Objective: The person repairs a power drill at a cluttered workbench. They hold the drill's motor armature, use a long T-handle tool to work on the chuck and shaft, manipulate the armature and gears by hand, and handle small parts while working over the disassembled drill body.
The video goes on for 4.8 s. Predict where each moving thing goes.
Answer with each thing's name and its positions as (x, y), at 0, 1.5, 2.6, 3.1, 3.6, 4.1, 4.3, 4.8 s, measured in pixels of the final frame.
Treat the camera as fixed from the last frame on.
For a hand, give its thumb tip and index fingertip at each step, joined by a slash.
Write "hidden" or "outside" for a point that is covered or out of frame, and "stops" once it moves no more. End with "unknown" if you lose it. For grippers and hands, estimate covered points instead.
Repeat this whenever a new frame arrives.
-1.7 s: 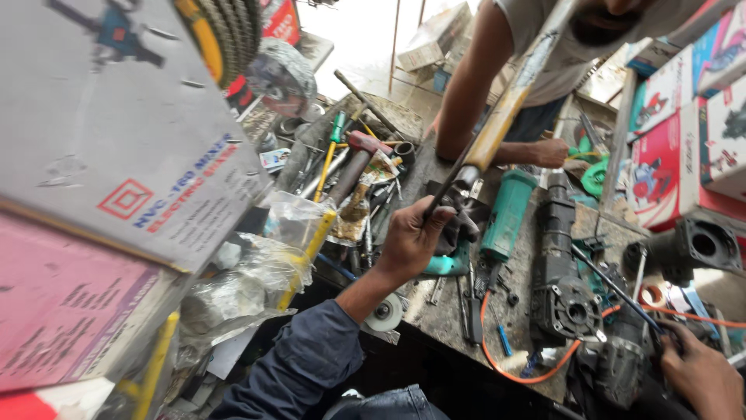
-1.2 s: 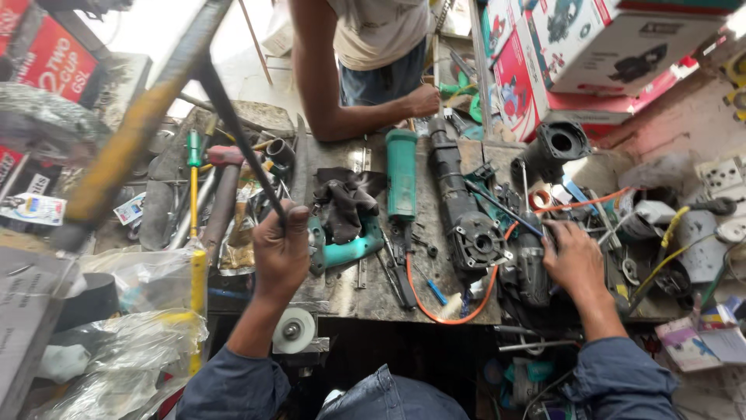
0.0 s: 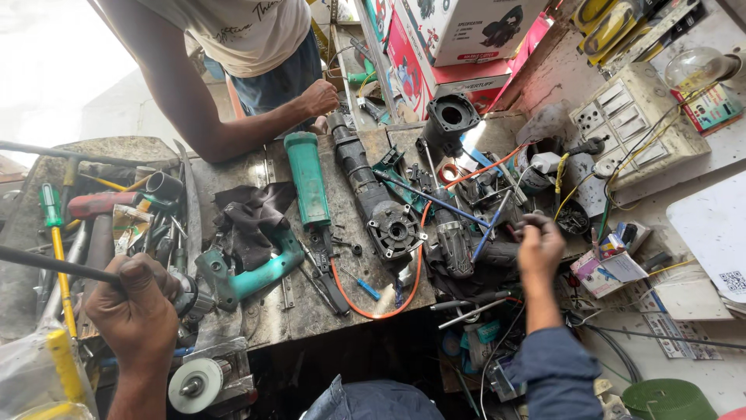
yellow-handled T socket wrench: (41, 261) outside (86, 170) (116, 188) (109, 179) (109, 184) (130, 211) (95, 189)
steel claw hammer: hidden hidden hidden hidden hidden outside outside (140, 7)
left hand: (132, 263)/(149, 295) (134, 265)/(149, 294) (148, 262)/(171, 255) (154, 267)/(176, 261) (157, 267)/(181, 253) (156, 266)/(178, 257) (154, 272)/(176, 259) (147, 273)/(172, 265)
right hand: (523, 225)/(516, 214) (509, 185)/(512, 177) unknown

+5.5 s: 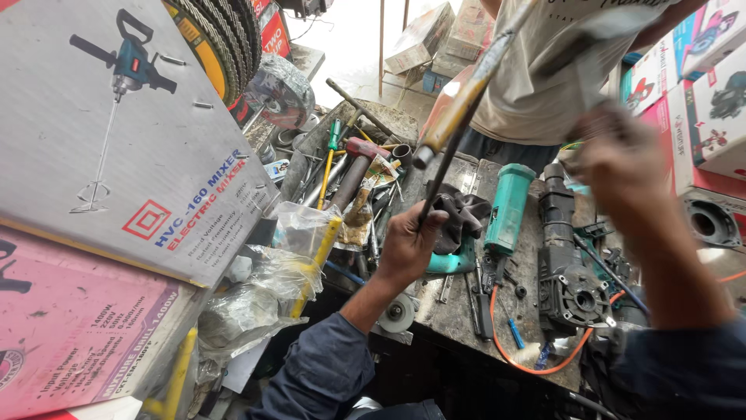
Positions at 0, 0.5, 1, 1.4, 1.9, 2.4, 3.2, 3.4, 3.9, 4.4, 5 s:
yellow-handled T socket wrench: (452, 146) (442, 183) (426, 125) (368, 107) (373, 182) (378, 195) (376, 201) stops
blue T socket wrench: (618, 280) (618, 280) (618, 280) (618, 280) (618, 280) (618, 280) (618, 280) (618, 280) (618, 280) (618, 280) (653, 287)
steel claw hammer: (589, 76) (374, 172) (387, 183) stops
armature with black fan: hidden hidden hidden (450, 241) (574, 298) (590, 335) (495, 347) (454, 334) (468, 347) (474, 345) (488, 332)
left hand: (447, 215)/(449, 216) (444, 217)/(446, 219) (448, 204)/(444, 221) (386, 191)/(385, 216) (371, 235)/(365, 253) (363, 268)/(345, 255) (482, 374)/(477, 319) (456, 355)/(453, 324) (472, 363)/(469, 350) (479, 362)/(475, 345) (497, 349)/(488, 330)
right hand: (576, 130)/(565, 123) (385, 184)/(375, 162) (418, 265)/(429, 207) (434, 264)/(440, 231) (562, 306)/(591, 275) (575, 337)/(604, 314) (475, 371)/(490, 323) (510, 351)/(513, 319) (526, 330)/(525, 320) (628, 281)/(635, 272) (645, 292)/(646, 279)

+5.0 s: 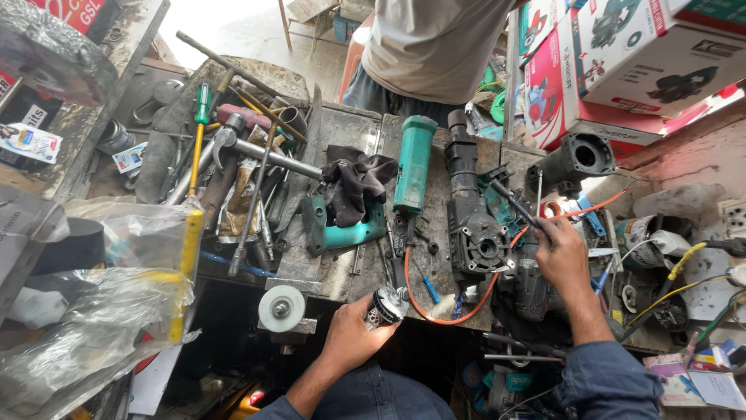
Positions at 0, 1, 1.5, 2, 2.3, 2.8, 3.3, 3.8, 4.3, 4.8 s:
blue T socket wrench: (542, 228) (564, 284) (547, 280) (547, 276) (546, 274) (546, 278) (552, 285) (551, 288) (555, 284) (572, 275)
armature with black fan: (384, 309) (398, 319) (397, 319) (396, 310) (394, 309) (395, 311) (396, 312) (398, 314) (399, 319) (406, 329)
left hand: (399, 321)/(392, 302) (411, 330)/(396, 317) (405, 333)/(390, 318) (403, 322)/(391, 309) (401, 319)/(391, 306) (401, 321)/(392, 309) (401, 323)/(388, 309) (399, 326)/(389, 310) (404, 332)/(395, 319) (415, 352)/(411, 334)
right hand: (537, 232)/(537, 219) (558, 312)/(518, 281) (544, 307)/(503, 277) (529, 291)/(500, 270) (506, 294)/(508, 280) (504, 301)/(505, 283) (502, 304)/(504, 288) (498, 305)/(497, 289) (496, 307)/(491, 289) (500, 311)/(487, 288)

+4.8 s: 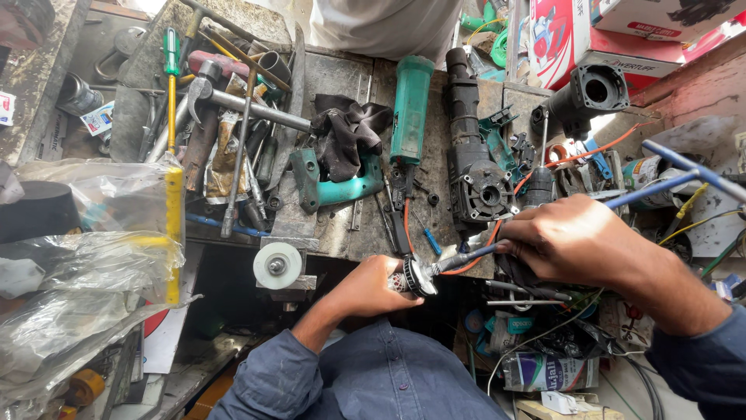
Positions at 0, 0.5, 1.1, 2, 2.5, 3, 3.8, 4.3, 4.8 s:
blue T socket wrench: (583, 213) (605, 225) (577, 229) (590, 226) (582, 201) (583, 215) (583, 224) (600, 237) (642, 209)
armature with black fan: (408, 280) (406, 287) (410, 262) (418, 267) (409, 236) (419, 234) (421, 238) (424, 257) (418, 269)
left hand: (418, 302)/(413, 285) (419, 318)/(427, 300) (403, 270)/(407, 249) (420, 283)/(424, 257) (427, 239)/(417, 228) (428, 235)/(414, 226) (422, 243)/(417, 228) (427, 268)/(429, 249) (427, 275)/(421, 257)
right hand: (505, 256)/(492, 233) (639, 246)/(653, 225) (732, 201)/(710, 221) (724, 179)/(701, 197) (713, 170)/(680, 180) (706, 187)/(684, 209) (717, 199)/(687, 220) (740, 198)/(712, 224) outside/(729, 195)

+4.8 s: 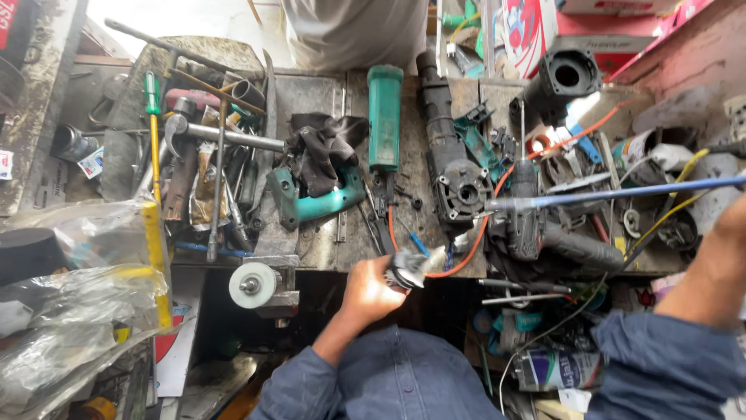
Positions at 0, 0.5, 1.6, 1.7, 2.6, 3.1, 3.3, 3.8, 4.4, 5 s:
blue T socket wrench: (624, 192) (548, 167) (502, 177) stops
armature with black fan: (401, 274) (374, 248) (367, 199) stops
armature with white fan: (252, 285) (252, 285) (252, 285) (252, 285) (255, 283) (256, 283) (255, 283) (256, 283) (229, 260) (288, 275)
small blue screwdriver: (417, 241) (417, 241) (417, 241) (417, 241) (416, 240) (315, 323) (308, 323) hidden hidden (402, 297)
left hand: (408, 280)/(400, 263) (369, 236)/(380, 235) (377, 249)/(360, 228) (338, 293)/(322, 283) (271, 284)/(255, 271) (270, 289)/(255, 273) (268, 288)/(253, 273) (273, 283)/(261, 268) (223, 255)/(217, 244) (226, 245)/(242, 241)
right hand: (730, 148)/(706, 169) (575, 206)/(574, 203) (455, 249)/(453, 234) (428, 260)/(423, 246) (413, 248)/(419, 242) (308, 336)/(315, 325) (297, 335)/(306, 327) (277, 327)/(285, 330) (257, 318)/(260, 319) (387, 306)/(394, 305)

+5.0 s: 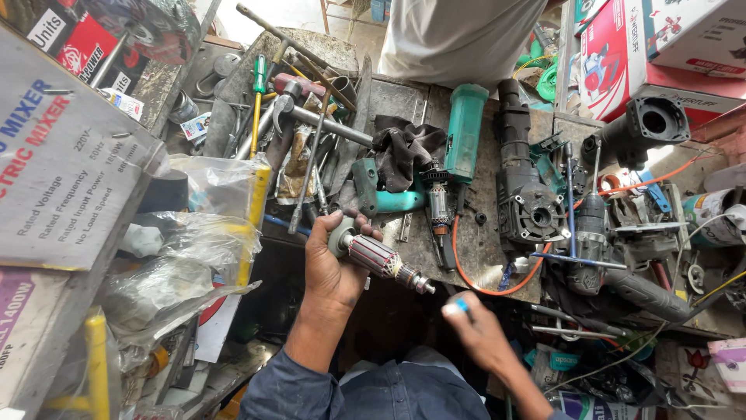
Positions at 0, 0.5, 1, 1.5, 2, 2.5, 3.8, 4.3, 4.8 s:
armature with white fan: (375, 257) (409, 243) (418, 245) (431, 249) (458, 255) (459, 249) (377, 291) (391, 290) (387, 283)
small blue screwdriver: (460, 306) hidden hidden hidden hidden hidden (486, 263) stops
dark cloth rag: (406, 148) (406, 148) (406, 148) (406, 148) (406, 148) (406, 148) (430, 118) (425, 117) (424, 108)
left hand: (336, 215)/(348, 214) (372, 211)/(378, 210) (386, 212)/(389, 214) (394, 218)/(405, 225) (416, 246)/(440, 259) (474, 243)/(459, 237) (409, 272)/(398, 278) (421, 271)/(410, 278) (417, 267)/(406, 273)
right hand: (448, 310)/(452, 312) (478, 260)/(479, 246) (462, 270)/(464, 255) (479, 266)/(480, 252) (497, 260)/(498, 246) (463, 252)/(462, 240) (378, 174)/(370, 144) (381, 175)/(357, 161) (410, 150)/(405, 142)

